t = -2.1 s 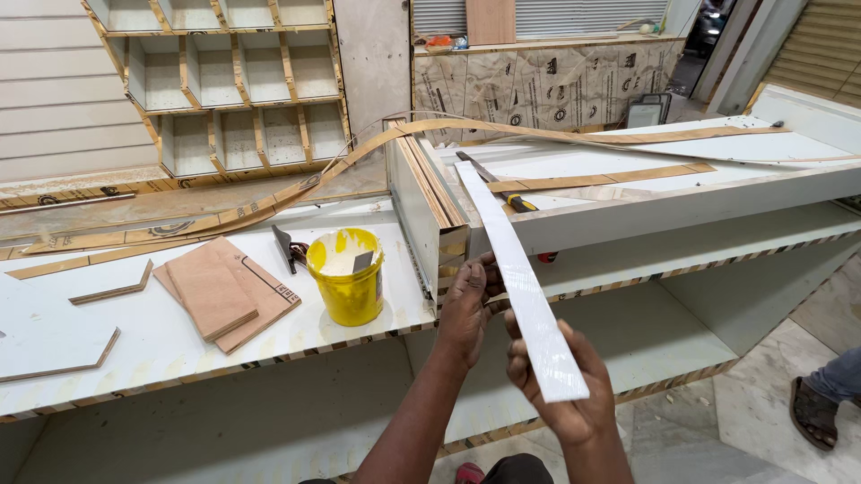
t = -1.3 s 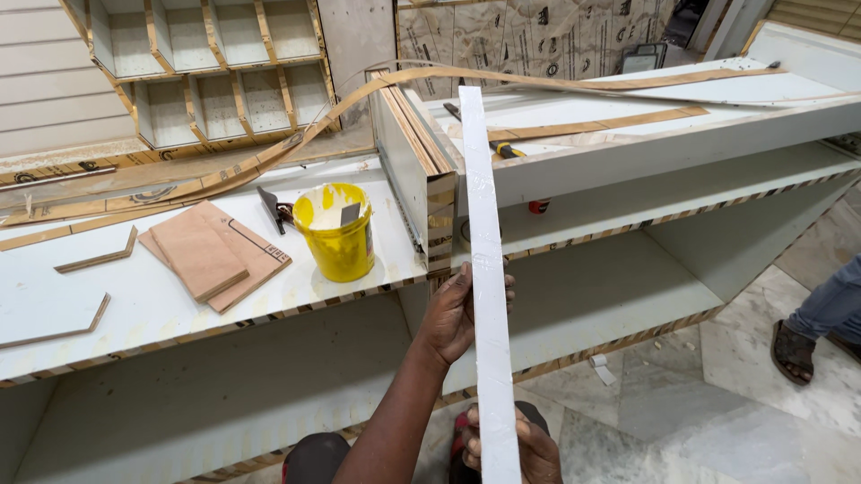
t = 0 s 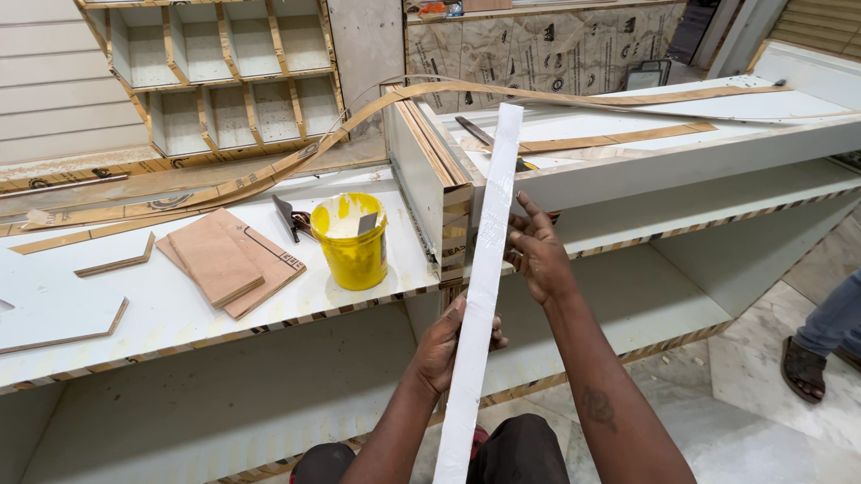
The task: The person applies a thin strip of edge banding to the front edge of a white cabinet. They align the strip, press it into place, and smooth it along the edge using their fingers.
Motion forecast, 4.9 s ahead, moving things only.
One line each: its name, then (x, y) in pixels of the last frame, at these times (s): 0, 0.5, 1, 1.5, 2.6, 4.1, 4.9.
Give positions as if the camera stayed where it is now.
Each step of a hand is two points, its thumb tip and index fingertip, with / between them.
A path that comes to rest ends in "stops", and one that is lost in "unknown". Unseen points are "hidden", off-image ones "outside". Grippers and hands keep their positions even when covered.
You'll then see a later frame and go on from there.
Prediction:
gold edge banding strip with white back: (482, 298) (478, 292) (480, 295) (495, 255) (527, 286) (432, 301) (447, 313)
left hand: (460, 299)/(487, 289) (454, 295)/(480, 284) (458, 293)/(486, 285) (483, 316)/(478, 275) (466, 344)/(437, 306) (465, 349)/(454, 342) (482, 353)/(472, 349)
right hand: (511, 234)/(519, 196) (509, 226)/(511, 191) (523, 250)/(510, 218) (528, 237)/(530, 199) (536, 305)/(506, 233) (499, 372)/(521, 346) (508, 375)/(525, 352)

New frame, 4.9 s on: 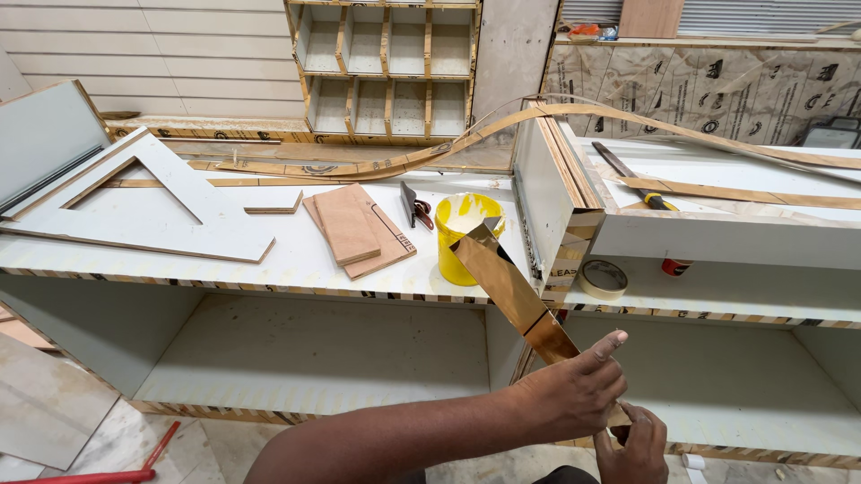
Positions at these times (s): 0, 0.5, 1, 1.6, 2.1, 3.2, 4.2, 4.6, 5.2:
gold edge banding strip with white back: (550, 340) (550, 343) (539, 366) (619, 356) (621, 345) (703, 364) (716, 451) (708, 483) (692, 480)
left hand: (586, 393)/(576, 384) (587, 393)/(577, 385) (563, 384)/(558, 379) (525, 392)/(520, 359) (534, 381)/(531, 346) (627, 386)/(628, 363) (670, 463)/(693, 463) outside outside/(662, 473)
right hand: (597, 424)/(623, 406) (599, 424)/(626, 408) (629, 428)/(660, 401) (630, 390)/(623, 355) (630, 400)/(627, 379) unknown

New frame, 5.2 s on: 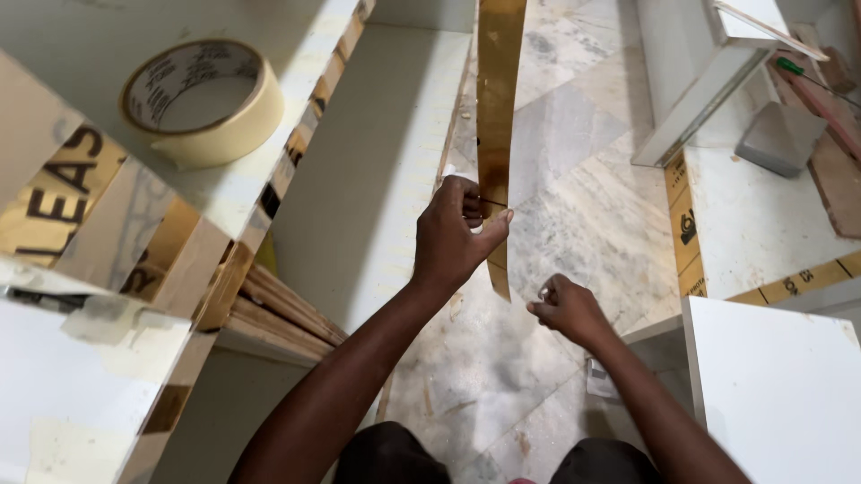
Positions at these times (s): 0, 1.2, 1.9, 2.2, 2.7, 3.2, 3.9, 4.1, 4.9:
gold edge banding strip with white back: (495, 161) (489, 126) (578, 254) (520, 167) (581, 128) (553, 84) (487, 42) (490, 75) (422, 163)
left hand: (510, 214)/(476, 195) (515, 213)/(479, 198) (561, 289)/(541, 288) (557, 279)/(588, 225) (482, 282)/(459, 230) (451, 287)/(422, 242) (501, 180)/(527, 115) (517, 205)/(542, 154) (486, 247)/(481, 240)
right hand: (529, 302)/(547, 296) (486, 238)/(516, 231) (512, 230)/(528, 222) (495, 252)/(526, 223) (541, 167)/(572, 163) (528, 103)/(565, 94) (465, 212)/(495, 198) (466, 231)/(491, 217) (479, 273)/(496, 244)

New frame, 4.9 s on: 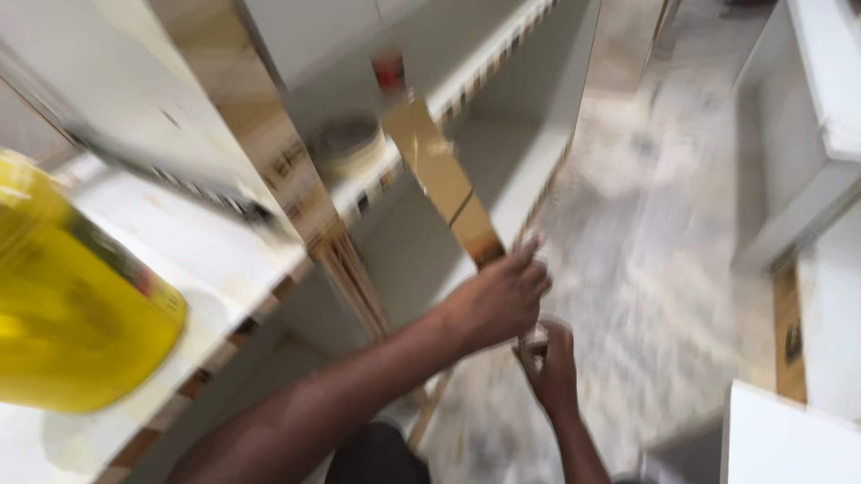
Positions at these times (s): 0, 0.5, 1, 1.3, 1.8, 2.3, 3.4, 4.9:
gold edge banding strip with white back: (478, 239) (392, 355) (348, 401) (340, 411) (332, 402) (330, 390) (316, 393) (365, 385)
left hand: (510, 315)/(507, 309) (480, 406)/(477, 386) (453, 405)/(445, 397) (456, 399)/(450, 394) (438, 400)/(429, 395) (422, 393)/(425, 375) (413, 395)/(417, 379) (414, 418)/(417, 399)
right hand: (516, 351)/(537, 327) (466, 436)/(467, 427) (439, 441)/(438, 435) (438, 439)/(439, 436) (441, 440)/(445, 434) (443, 434)/(454, 412) (446, 438)/(450, 416) (461, 417)/(460, 412)

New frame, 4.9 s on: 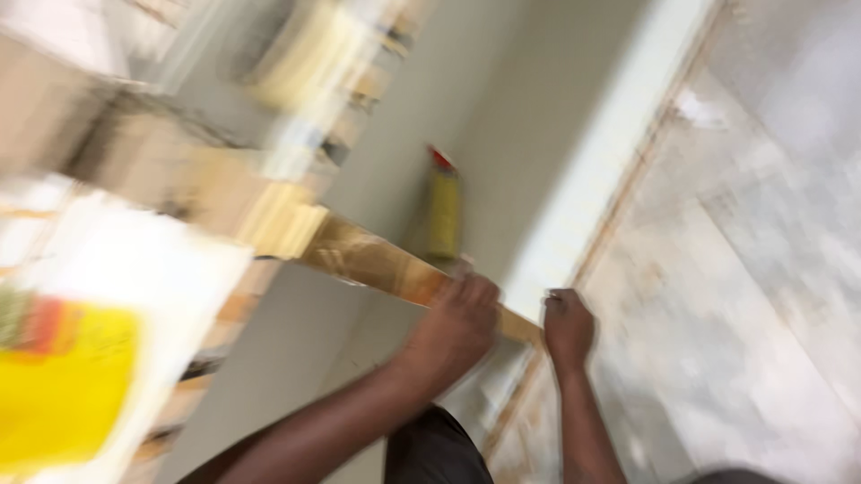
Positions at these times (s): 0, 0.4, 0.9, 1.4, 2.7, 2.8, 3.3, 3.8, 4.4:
gold edge banding strip with white back: (420, 284) (395, 215) (336, 210) (343, 213) (303, 260) (304, 260) (317, 239) (296, 251) (299, 249)
left hand: (470, 329)/(474, 304) (490, 279)/(494, 251) (473, 267)/(471, 246) (477, 264)/(475, 244) (198, 243)/(190, 218) (206, 239)/(197, 220) (264, 239)/(266, 239) (197, 191)/(185, 182) (192, 192)/(176, 181)
right hand: (549, 297)/(550, 290) (353, 240)/(340, 177) (247, 246)/(222, 174) (260, 258)/(224, 185) (281, 271)/(252, 197) (281, 271)/(251, 198) (288, 259)/(260, 187) (285, 252)/(258, 187) (300, 249)/(262, 179)

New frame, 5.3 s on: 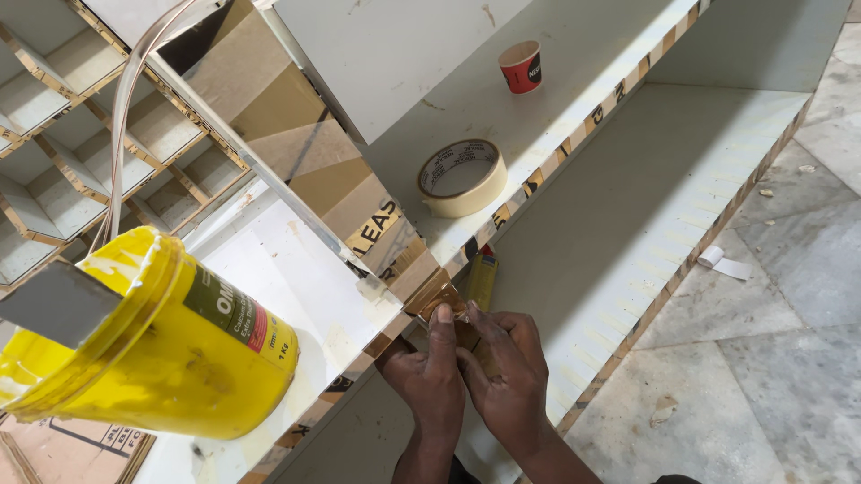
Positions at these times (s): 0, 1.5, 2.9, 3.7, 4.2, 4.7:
gold edge banding strip with white back: (479, 352) (509, 390) (515, 368) (820, 377) (797, 347) (753, 365)
left hand: (442, 313)/(435, 303) (502, 392)/(438, 360) (484, 381)/(446, 334) outside (686, 447)/(697, 329) (670, 463)/(702, 400)
right hand: (457, 354)/(472, 304) (604, 406)/(600, 392) (543, 443)/(560, 416) outside (764, 374)/(747, 365) (792, 431)/(819, 397)

